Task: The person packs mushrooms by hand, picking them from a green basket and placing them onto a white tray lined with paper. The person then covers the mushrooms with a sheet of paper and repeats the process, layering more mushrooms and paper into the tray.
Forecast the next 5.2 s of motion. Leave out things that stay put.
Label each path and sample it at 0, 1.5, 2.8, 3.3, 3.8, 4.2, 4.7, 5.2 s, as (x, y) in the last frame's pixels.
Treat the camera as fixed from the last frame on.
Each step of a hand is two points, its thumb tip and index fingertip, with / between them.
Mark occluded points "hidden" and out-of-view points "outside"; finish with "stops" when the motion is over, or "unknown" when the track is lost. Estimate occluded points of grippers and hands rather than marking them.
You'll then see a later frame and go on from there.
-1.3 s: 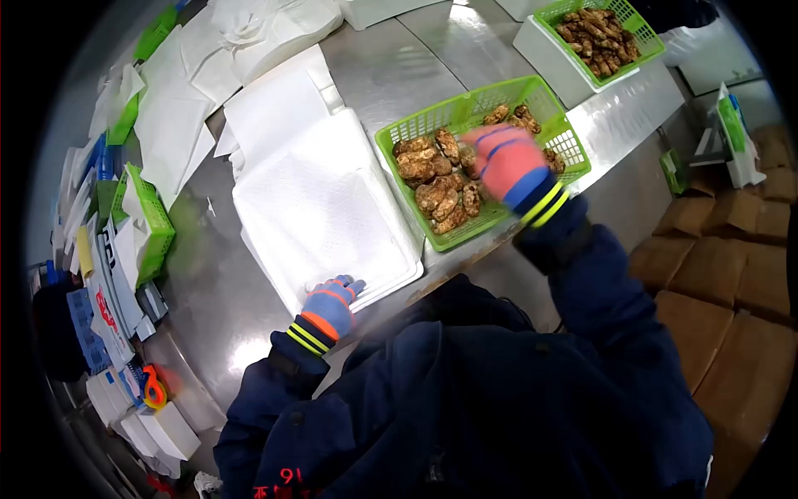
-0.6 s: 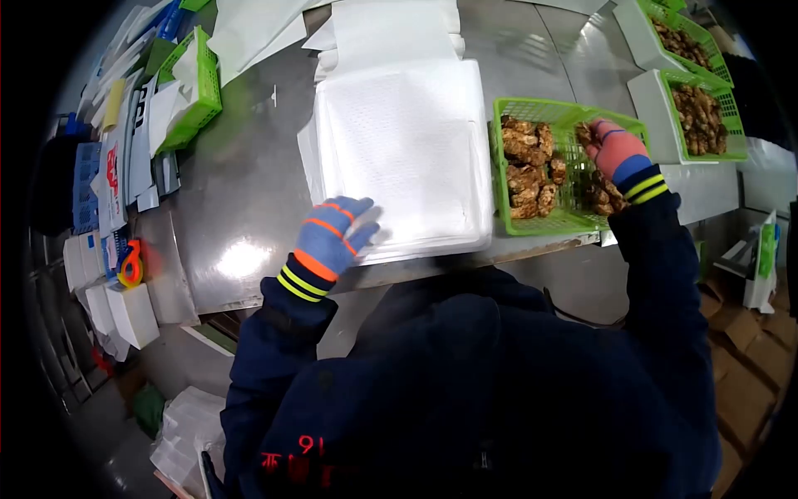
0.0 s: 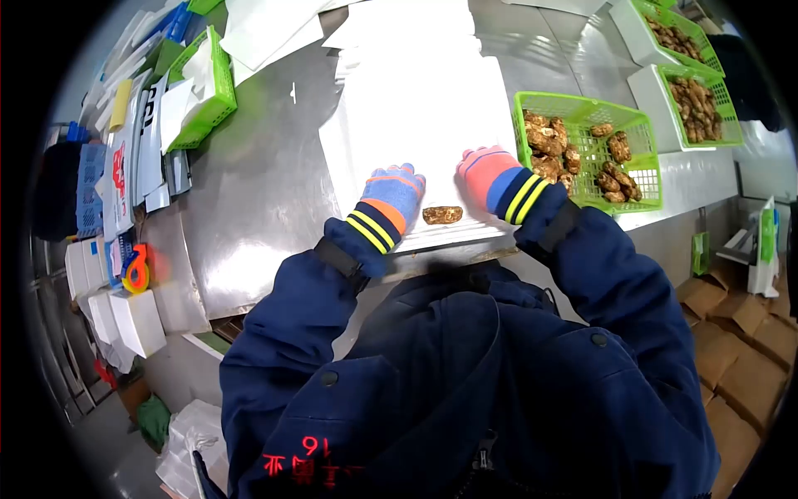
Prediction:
left hand: (411, 199)/(412, 188) (432, 223)/(432, 209) (411, 182)/(411, 176) (408, 174)/(411, 162) (412, 181)/(416, 178) (413, 193)/(413, 191) (426, 209)/(428, 197) (425, 212)/(432, 189)
right hand: (476, 189)/(469, 179) (614, 151)/(613, 144) (473, 178)/(468, 166) (474, 174)/(468, 160) (464, 182)/(466, 177) (477, 194)/(475, 187) (482, 209)/(475, 199) (637, 148)/(631, 136)

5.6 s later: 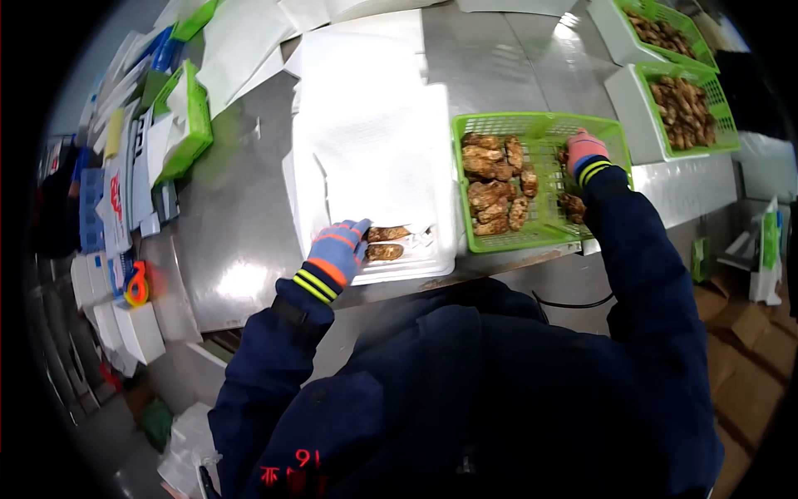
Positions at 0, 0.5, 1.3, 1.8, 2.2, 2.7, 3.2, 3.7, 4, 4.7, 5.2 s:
brown mushroom: (527, 152) (432, 178) (385, 214) stops
white paper liner sheet: (372, 175) (369, 180) (369, 174) (365, 175) (369, 173) (370, 176) (352, 175) (361, 168) (371, 166) stops
left hand: (363, 243)/(367, 224) (364, 242)/(365, 227) (350, 191)/(357, 184) (350, 202)/(355, 200) (360, 228)/(367, 208) (360, 225)/(367, 206) (362, 225)/(361, 214) (339, 172)/(350, 160) (358, 172)/(363, 169) (352, 187)/(357, 183) (356, 209)/(363, 183)
right hand: (577, 156)/(575, 147) (438, 189)/(449, 170) (403, 197)/(403, 183) (404, 206)/(404, 196) (580, 165)/(580, 158) (576, 197)/(575, 187) (382, 190)/(378, 183) (402, 191)/(397, 161) (400, 177)/(395, 160) (401, 190)/(402, 175) (443, 178)/(438, 163)

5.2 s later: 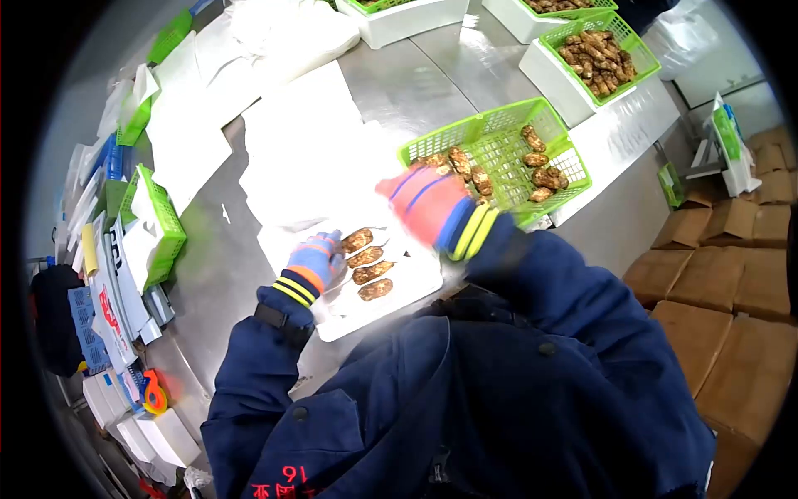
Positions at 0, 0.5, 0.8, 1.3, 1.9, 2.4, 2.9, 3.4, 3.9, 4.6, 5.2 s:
brown mushroom: hidden (546, 179) (447, 167) (348, 224) stops
brown mushroom: (532, 137) (532, 137) (532, 137) (532, 137) (532, 137) (532, 137) (532, 137) (462, 148) (345, 178) (345, 207) (345, 207)
left hand: (338, 259)/(337, 235) (327, 249)/(325, 233) (331, 257)/(330, 244) (329, 257)/(328, 250) (320, 214)/(324, 208) (321, 232)/(323, 222) (329, 237)/(324, 214) (323, 238)/(324, 219) (326, 236)/(327, 224) (312, 198)/(311, 196) (322, 200)/(318, 200)
right hand: (404, 204)/(395, 193) (562, 178)/(563, 174) (465, 161)/(470, 151) (365, 212)/(362, 206) (354, 194)/(349, 188) (361, 215)/(359, 205) (544, 140)/(546, 139) (526, 134)/(531, 124) (352, 175)/(347, 158) (347, 182)/(342, 171) (336, 182)/(341, 182)

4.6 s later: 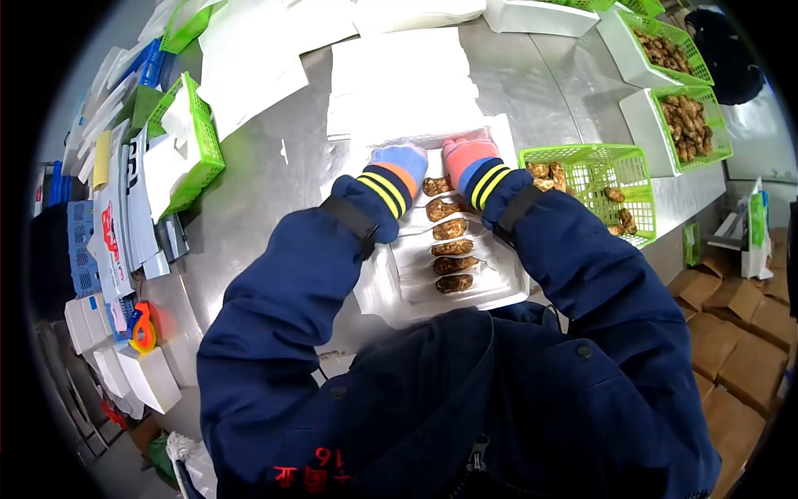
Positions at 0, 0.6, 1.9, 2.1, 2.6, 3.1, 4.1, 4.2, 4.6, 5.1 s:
brown mushroom: hidden hidden (627, 219) (619, 218) (615, 203) (608, 181) (434, 167) stops
left hand: (416, 168)/(412, 165) (420, 172)/(413, 171) (420, 191)/(425, 178) (420, 190)/(426, 178) (421, 187)/(430, 178) (420, 189)/(428, 183) (384, 174)/(388, 150) (366, 154)/(345, 126) (382, 175)/(368, 147) (380, 164)/(360, 156)
right hand: (456, 163)/(452, 150) (444, 160)/(444, 159) (638, 227)/(638, 227) (627, 224)/(628, 220) (607, 233)/(626, 208) (611, 188)/(613, 164) (505, 134)/(497, 118) (510, 124)/(517, 105) (481, 146)/(484, 125) (472, 143)/(479, 142)

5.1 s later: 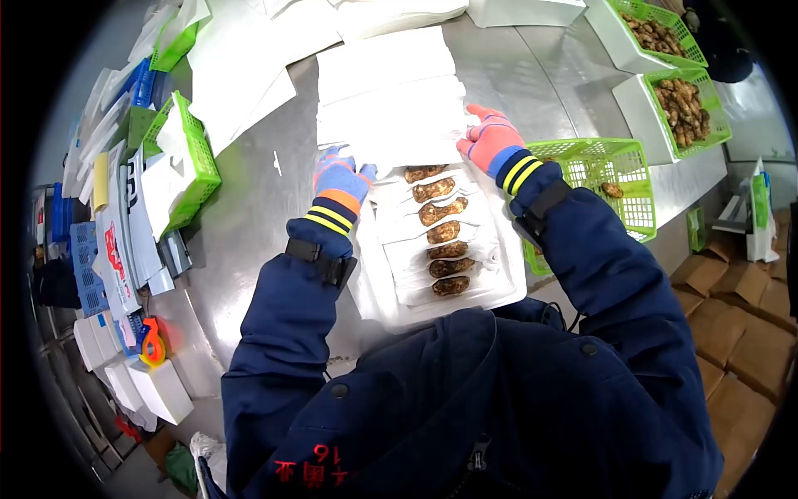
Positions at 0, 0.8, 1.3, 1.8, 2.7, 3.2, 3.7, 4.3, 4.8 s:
brown mushroom: (610, 227) (610, 227) (610, 227) (610, 227) (606, 235) (529, 162) (408, 162) (410, 162) (420, 158)
left hand: (370, 171)/(350, 164) (422, 180)/(422, 162) (416, 174)/(418, 156) (370, 185)/(385, 167) (360, 204)/(338, 173) (366, 201)/(342, 172) (369, 200)/(340, 174) (371, 201)/(342, 174) (431, 244)/(421, 195)
right hand: (460, 143)/(468, 141) (475, 161)/(469, 142) (445, 176)/(446, 164) (642, 203)/(636, 190) (616, 234)/(613, 226) (540, 169)/(543, 152) (429, 160)/(414, 143) (432, 181)/(420, 163) (577, 200)/(569, 182)

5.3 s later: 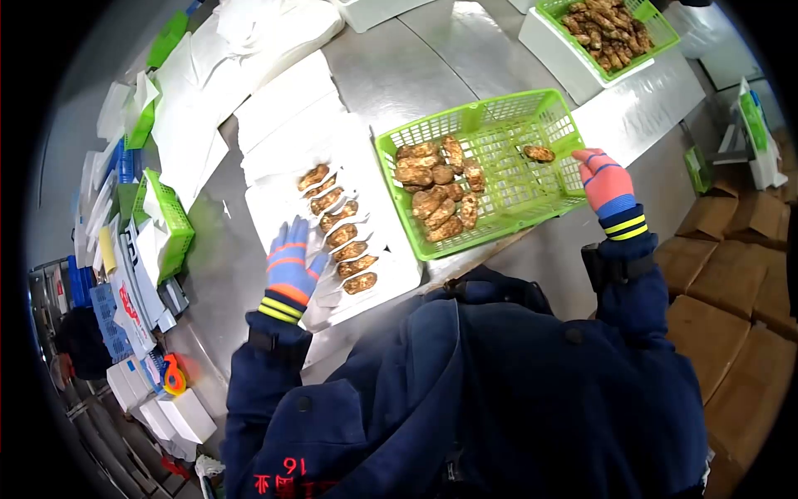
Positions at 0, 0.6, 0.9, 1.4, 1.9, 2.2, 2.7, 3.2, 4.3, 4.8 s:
brown mushroom: hidden hidden hidden hidden hidden (458, 163) (530, 117) (522, 135) stops
left hand: (322, 258)/(305, 221) (321, 277)/(305, 257) (319, 277)/(309, 261) (320, 278)/(311, 263) (320, 277)/(312, 265) (319, 277)/(311, 265) (320, 278)/(314, 266) (320, 278)/(314, 266) (342, 254)/(336, 232) (461, 230)/(456, 205)
right hand: (582, 165)/(575, 155) (433, 187)/(410, 154) (455, 199)/(441, 194) (454, 223)/(428, 217) (440, 178)/(420, 158) (459, 168)/(450, 155) (541, 124)/(532, 101) (538, 158)/(532, 155) (579, 170)/(575, 148) (577, 170)/(577, 151)

